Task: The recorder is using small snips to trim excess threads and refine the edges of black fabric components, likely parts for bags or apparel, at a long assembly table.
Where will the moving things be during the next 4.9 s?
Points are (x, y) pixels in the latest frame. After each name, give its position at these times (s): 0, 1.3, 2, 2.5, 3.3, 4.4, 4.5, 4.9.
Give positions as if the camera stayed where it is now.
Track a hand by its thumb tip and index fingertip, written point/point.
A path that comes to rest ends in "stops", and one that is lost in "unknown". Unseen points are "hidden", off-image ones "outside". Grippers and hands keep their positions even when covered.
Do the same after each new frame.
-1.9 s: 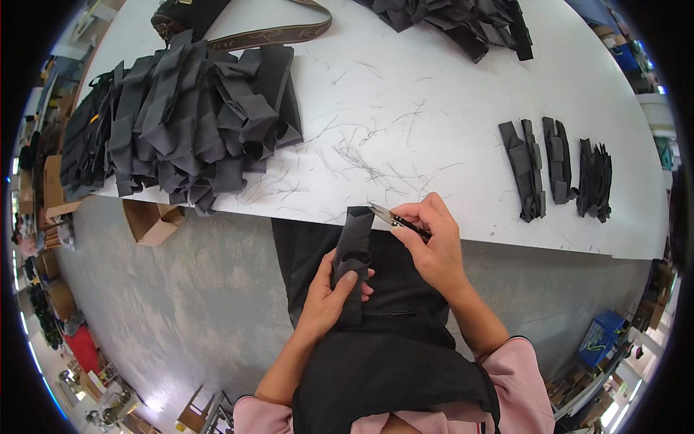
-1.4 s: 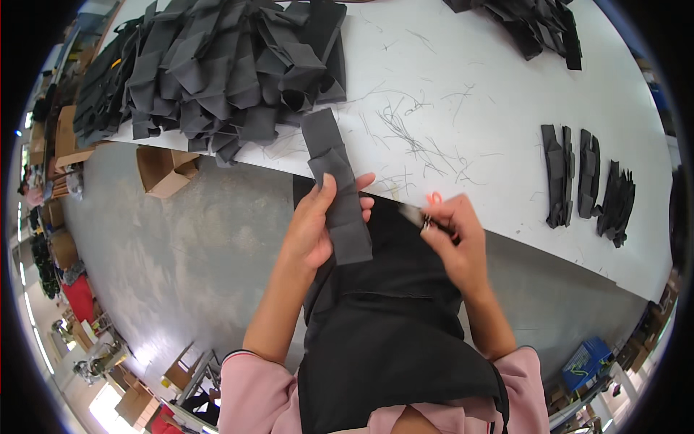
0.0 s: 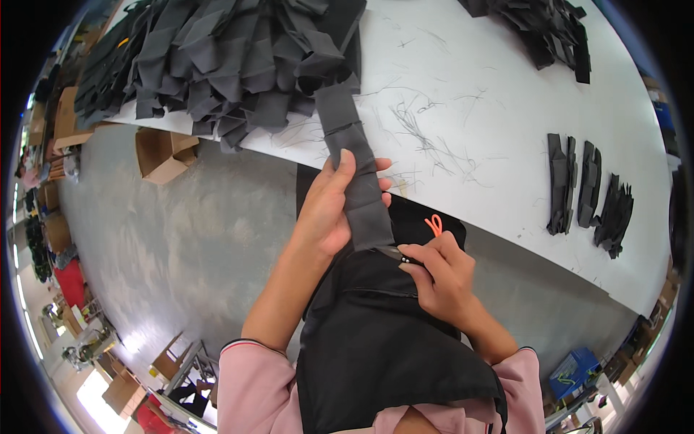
thread snips with orange cord: (403, 258) (375, 287) (414, 240) (418, 247) (407, 244) (402, 184) (399, 189) (425, 236)
dark gray stitched fabric strap: (356, 174) (365, 184) (366, 180) (373, 183) (376, 184) (393, 242) (392, 240) (372, 241)
left hand: (344, 148)/(364, 154) (354, 146)/(366, 152) (361, 153)/(372, 158) (369, 158)/(379, 162) (356, 157)/(386, 163) (404, 270)/(374, 246) (399, 266)/(373, 244) (388, 248)/(374, 219)
right hand: (407, 264)/(407, 246) (388, 276)/(380, 262) (416, 249)/(417, 229) (421, 252)/(418, 238) (410, 247)/(409, 237) (391, 192)/(385, 196) (385, 199)/(378, 201) (422, 242)/(427, 222)

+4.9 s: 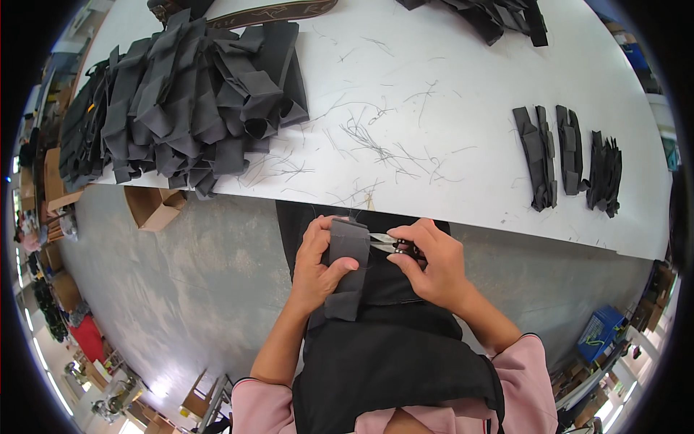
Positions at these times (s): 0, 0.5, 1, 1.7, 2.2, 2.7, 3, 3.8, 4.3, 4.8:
thread snips with orange cord: (398, 245) (400, 246) (389, 251) (385, 242) (411, 262) (402, 272) (396, 244) (385, 225) (393, 227) (379, 233)
dark gray stitched fabric strap: (348, 258) (351, 259) (353, 261) (356, 256) (349, 246) (347, 237) (347, 220) (350, 229) (351, 228) (353, 234)
left hand: (364, 264)/(348, 236) (366, 267)/(353, 237) (374, 279)/(357, 239) (372, 272)/(357, 234) (335, 200)/(335, 211) (264, 198)/(269, 178) (354, 256)/(346, 222) (344, 228)/(341, 221) (352, 233)/(347, 226) (358, 241)/(355, 230)
right hand: (397, 251)/(398, 231) (401, 254)/(398, 238) (391, 257)/(389, 237) (387, 251)/(384, 235) (383, 271)/(389, 256) (392, 264)/(375, 258) (378, 243)/(376, 236) (392, 232)/(387, 210) (392, 234)/(391, 210) (389, 240)/(378, 217)

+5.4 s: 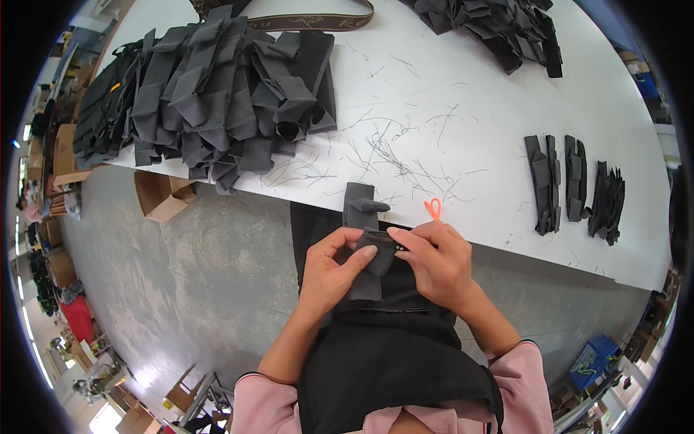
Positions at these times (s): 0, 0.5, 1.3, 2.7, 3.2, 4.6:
thread snips with orange cord: (395, 244) (396, 245) (407, 243) (403, 252) (410, 261) (410, 254)
left hand: (373, 249)/(370, 239) (373, 250)/(372, 240) (371, 247)/(366, 243) (357, 210)/(364, 218) (355, 211)/(362, 222) (366, 224)/(365, 223)
right hand: (405, 251)/(396, 230) (408, 251)/(399, 231) (407, 252)/(402, 232) (403, 256)/(404, 239) (404, 266)/(410, 248) (411, 262)/(409, 246)

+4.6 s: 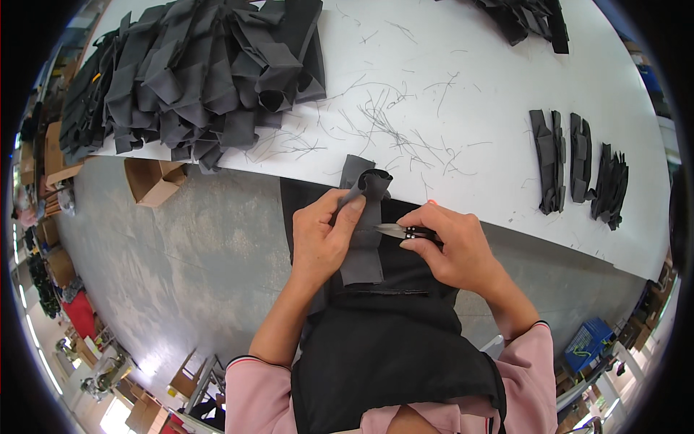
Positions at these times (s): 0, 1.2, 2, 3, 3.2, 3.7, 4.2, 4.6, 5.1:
thread snips with orange cord: (409, 232) (405, 233) (405, 238) (396, 251) (411, 235) (398, 250) (399, 249) (437, 247) (443, 203)
dark gray stitched fabric strap: (363, 226) (364, 225) (363, 223) (369, 226) (371, 229) (371, 227) (376, 227) (385, 227) (404, 188)
left hand: (359, 199)/(358, 199) (363, 199)/(361, 200) (360, 194)/(365, 201) (364, 199)/(369, 212) (369, 203)/(374, 213) (367, 198)/(374, 203) (371, 201)/(377, 206) (335, 197)/(354, 205) (392, 240)/(396, 229)
right hand: (410, 241)/(408, 224) (409, 241)/(404, 225) (405, 246)/(408, 227) (397, 254)/(399, 239) (405, 250)/(408, 237) (400, 256)/(408, 242) (397, 255)/(405, 242) (414, 250)/(423, 234) (438, 190)/(417, 198)

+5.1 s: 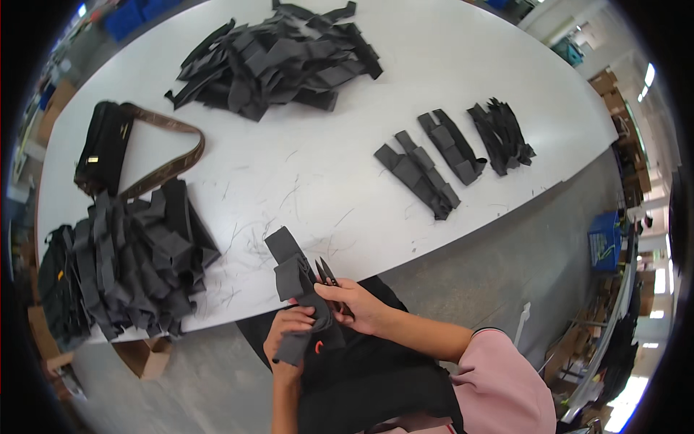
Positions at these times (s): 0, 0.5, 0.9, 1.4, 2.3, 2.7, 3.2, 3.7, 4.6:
thread snips with orange cord: (332, 285) (375, 220) (449, 172) (466, 164) (330, 260) (334, 274) (313, 269) (322, 265) (308, 308)
dark gray stitched fabric strap: (300, 291) (267, 235) (153, 218) (91, 199) (148, 243) stops
dark gray stitched fabric strap: (425, 166) (425, 166) (429, 158) (447, 145) (299, 246) (280, 255) (288, 255) (308, 284) (301, 334)
left hand: (310, 331)/(307, 323) (224, 291)/(227, 278) (106, 280)/(105, 267) (49, 239)/(51, 229) (317, 278)/(274, 246) (310, 283)/(262, 253) (303, 282)/(278, 253) (299, 298)/(300, 284) (277, 303)/(298, 312)
right hand: (320, 280)/(312, 293) (356, 225)/(340, 226) (440, 181)/(447, 161) (447, 175)/(456, 160) (312, 265)/(315, 256) (333, 297)/(303, 271) (297, 279)/(307, 265) (331, 274)/(314, 259) (329, 305)/(307, 305)

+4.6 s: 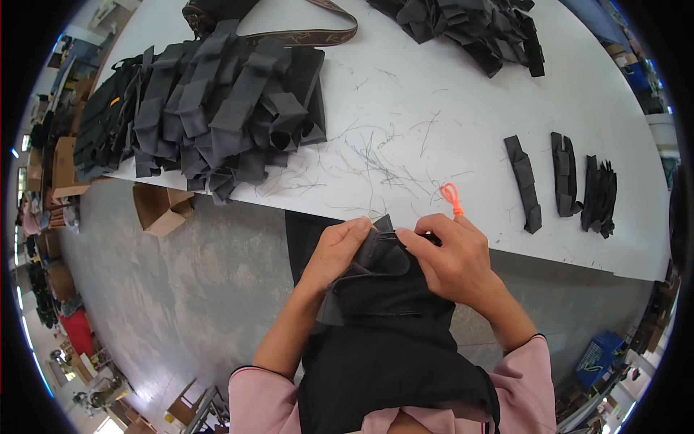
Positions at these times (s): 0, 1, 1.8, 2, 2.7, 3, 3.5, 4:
thread snips with orange cord: (403, 238) (408, 255) (410, 271) (407, 272) (406, 276) (405, 274) (427, 253) (421, 236)
dark gray stitched fabric strap: (371, 260) (371, 269) (370, 279) (370, 281) (371, 287) (372, 287) (382, 270) (385, 222)
left hand: (365, 217)/(377, 237) (375, 229)/(383, 249) (381, 233)/(386, 255) (386, 234)/(389, 259) (393, 243)/(397, 266) (393, 245)/(394, 268) (386, 241)/(388, 252) (385, 261)/(382, 224)
right hand: (423, 246)/(407, 234) (411, 263)/(408, 245) (415, 280)/(410, 266) (412, 278)/(410, 264) (411, 280)/(409, 269) (409, 279)/(407, 267) (423, 261)/(425, 244) (397, 243)/(396, 230)

